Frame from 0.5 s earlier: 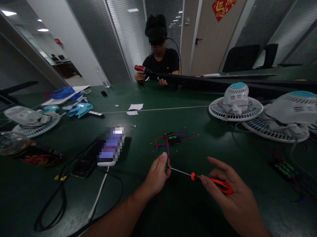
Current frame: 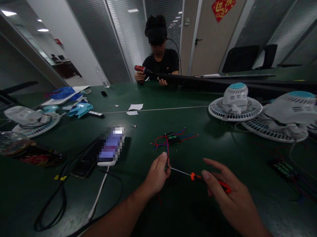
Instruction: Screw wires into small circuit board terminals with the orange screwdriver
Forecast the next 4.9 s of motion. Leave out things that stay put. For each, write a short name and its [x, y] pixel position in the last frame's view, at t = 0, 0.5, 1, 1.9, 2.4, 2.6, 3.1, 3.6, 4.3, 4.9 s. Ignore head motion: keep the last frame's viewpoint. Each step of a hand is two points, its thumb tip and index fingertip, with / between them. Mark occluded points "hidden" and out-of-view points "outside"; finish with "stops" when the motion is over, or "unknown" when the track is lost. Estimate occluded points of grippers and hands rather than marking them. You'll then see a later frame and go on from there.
right hand: [204, 172]/[202, 162] [204, 173]/[205, 161] [205, 173]/[203, 160] [204, 175]/[208, 159] [207, 171]/[204, 160] [206, 173]/[207, 160] [206, 176]/[208, 160] [205, 173]/[204, 162] [204, 176]/[207, 161] [204, 174]/[203, 162]

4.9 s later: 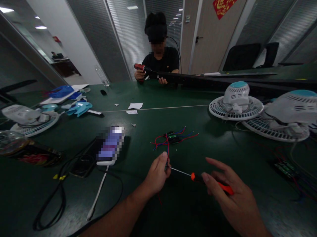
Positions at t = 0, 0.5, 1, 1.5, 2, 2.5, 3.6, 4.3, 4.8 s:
right hand: [204, 174]/[203, 162] [204, 174]/[205, 161] [207, 173]/[204, 160] [206, 174]/[207, 159] [205, 175]/[207, 159] [206, 173]/[205, 161] [207, 170]/[204, 160] [206, 176]/[210, 158] [203, 171]/[202, 163]

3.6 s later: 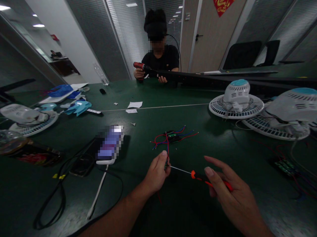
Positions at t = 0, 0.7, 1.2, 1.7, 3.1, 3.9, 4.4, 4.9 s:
right hand: [207, 169]/[204, 159] [206, 175]/[210, 157] [204, 170]/[202, 161] [205, 168]/[204, 161] [205, 169]/[207, 155] [210, 163]/[203, 159] [206, 167]/[206, 156] [210, 163]/[206, 156]

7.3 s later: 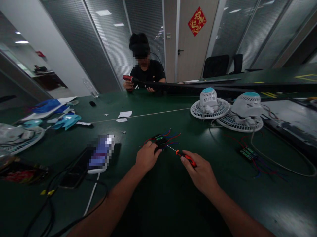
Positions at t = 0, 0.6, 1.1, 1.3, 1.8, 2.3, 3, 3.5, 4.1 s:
orange and black screwdriver: [181, 155] [177, 158] [186, 150] [199, 140] [247, 151] [234, 161] [168, 158] [175, 163] [173, 171]
small circuit board with red and blue wires: hidden hidden hidden hidden hidden [245, 161] [159, 164] [146, 161] [149, 162]
left hand: [160, 150]/[158, 149] [157, 147]/[158, 145] [156, 149]/[157, 149] [158, 149]/[157, 150] [167, 174]/[164, 180] [166, 174]/[163, 180] [157, 158]/[163, 164] [146, 153]/[151, 163] [149, 154]/[154, 163]
right hand: [183, 158]/[180, 152] [180, 165]/[176, 157] [186, 154]/[185, 148] [198, 147]/[197, 141] [247, 153]/[246, 148] [234, 159]/[237, 161] [162, 163]/[163, 164] [177, 163]/[172, 162] [176, 172]/[167, 169]

